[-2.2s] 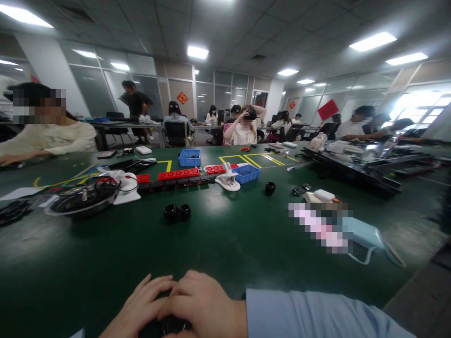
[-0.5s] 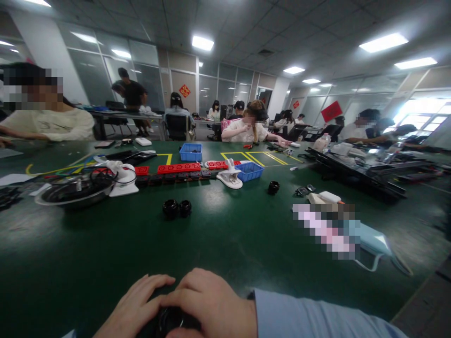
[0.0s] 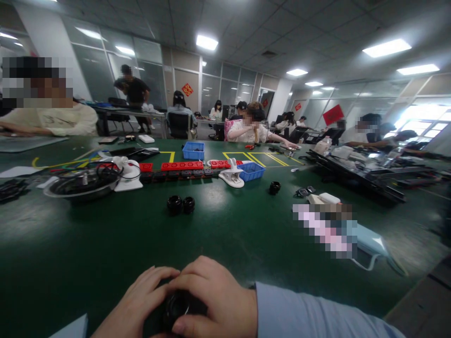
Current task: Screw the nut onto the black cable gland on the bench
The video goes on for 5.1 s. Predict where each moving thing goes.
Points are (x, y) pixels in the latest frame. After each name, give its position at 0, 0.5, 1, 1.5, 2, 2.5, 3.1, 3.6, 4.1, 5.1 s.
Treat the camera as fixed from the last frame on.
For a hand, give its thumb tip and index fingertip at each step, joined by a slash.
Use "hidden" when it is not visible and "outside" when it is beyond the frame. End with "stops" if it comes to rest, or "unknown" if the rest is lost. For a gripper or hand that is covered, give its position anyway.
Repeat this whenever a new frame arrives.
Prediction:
black cable gland body: (171, 315) (174, 314) (176, 313) (179, 312) (180, 320) (178, 319) hidden hidden hidden (176, 314)
left hand: (171, 328)/(183, 286) (169, 325)/(181, 286) (172, 329)/(183, 296) (176, 335)/(179, 303) outside/(182, 307) outside/(183, 305) (174, 334)/(180, 295) unknown
right hand: outside/(166, 291) (171, 326)/(167, 300) outside/(155, 337) outside (190, 282)/(184, 254) (186, 288)/(181, 265) (172, 330)/(170, 290) (176, 307)/(176, 288) (174, 304)/(173, 287) (177, 321)/(164, 297)

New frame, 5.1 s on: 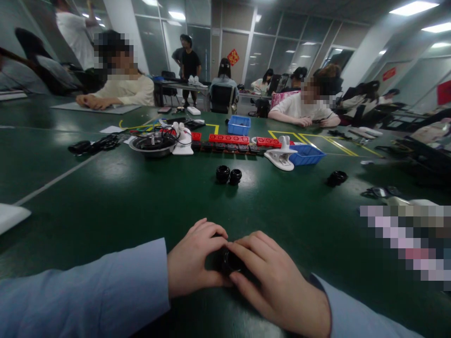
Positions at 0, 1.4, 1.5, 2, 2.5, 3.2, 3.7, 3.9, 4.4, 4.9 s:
right hand: (235, 273)/(223, 250) (245, 229)/(246, 206) (243, 234)/(242, 212) (242, 239)/(237, 220) (243, 278)/(236, 233) (230, 283)/(222, 252) (235, 273)/(226, 248) (235, 271)/(225, 248) (235, 272)/(226, 250) (234, 271)/(229, 246)

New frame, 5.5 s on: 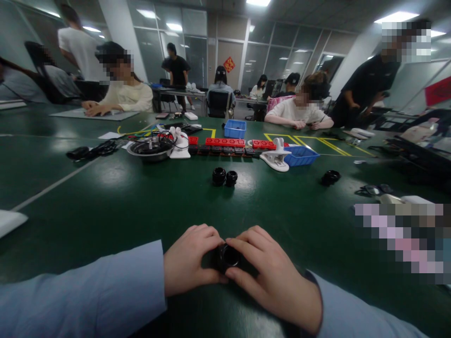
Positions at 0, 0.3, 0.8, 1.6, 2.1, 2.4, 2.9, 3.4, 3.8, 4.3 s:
right hand: (229, 267)/(223, 246) (230, 267)/(223, 248) (219, 293)/(212, 253) (241, 258)/(234, 252) (241, 251)/(228, 228) (239, 258)/(226, 234) (233, 271)/(220, 254) (231, 270)/(219, 249) stops

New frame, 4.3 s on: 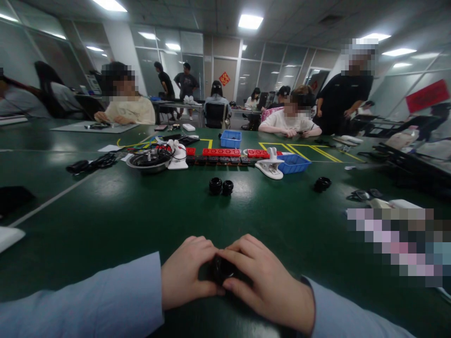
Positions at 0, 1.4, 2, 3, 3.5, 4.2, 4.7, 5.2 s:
left hand: (225, 292)/(219, 269) (224, 290)/(219, 267) (224, 294)/(218, 269) (220, 286)/(221, 270) (224, 298)/(222, 270) (224, 301)/(223, 269) (223, 298)/(222, 270) (222, 293)/(217, 273)
right hand: (225, 279)/(215, 258) (226, 281)/(217, 255) (229, 276)/(218, 260) (204, 330)/(206, 280) (234, 258)/(231, 251) (231, 258)/(225, 241) (235, 273)/(223, 239) (228, 292)/(216, 253)

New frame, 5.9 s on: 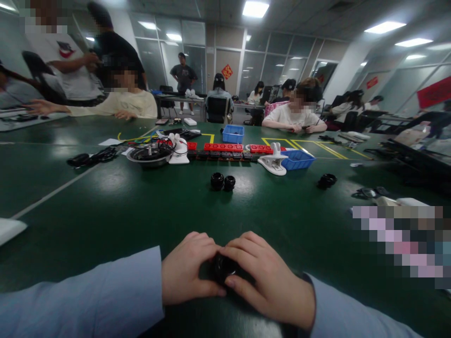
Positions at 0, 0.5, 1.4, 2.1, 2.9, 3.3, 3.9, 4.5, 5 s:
left hand: (227, 294)/(222, 265) (226, 287)/(220, 264) (228, 285)/(218, 266) (228, 284)/(218, 267) (225, 287)/(222, 265) stops
right hand: (226, 277)/(216, 256) (229, 274)/(219, 257) (232, 272)/(225, 252) (228, 282)/(216, 259) (239, 238)/(238, 226) (242, 229)/(238, 220) (247, 223)/(242, 221) (244, 230)/(238, 231) (243, 230)/(237, 234)

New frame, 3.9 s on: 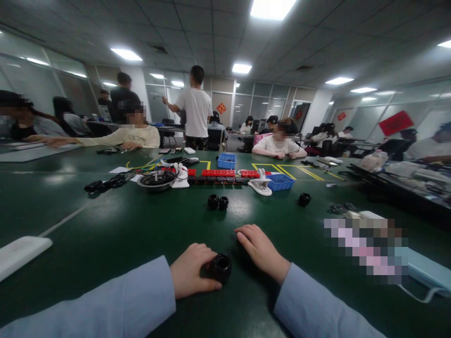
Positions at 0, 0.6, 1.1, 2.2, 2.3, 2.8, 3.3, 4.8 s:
right hand: (237, 233)/(234, 234) (234, 239)/(231, 242) (234, 239)/(230, 243) (224, 267)/(220, 250) (223, 269)/(219, 251) (221, 274)/(219, 251) (222, 277)/(218, 257) (226, 265)/(231, 274)

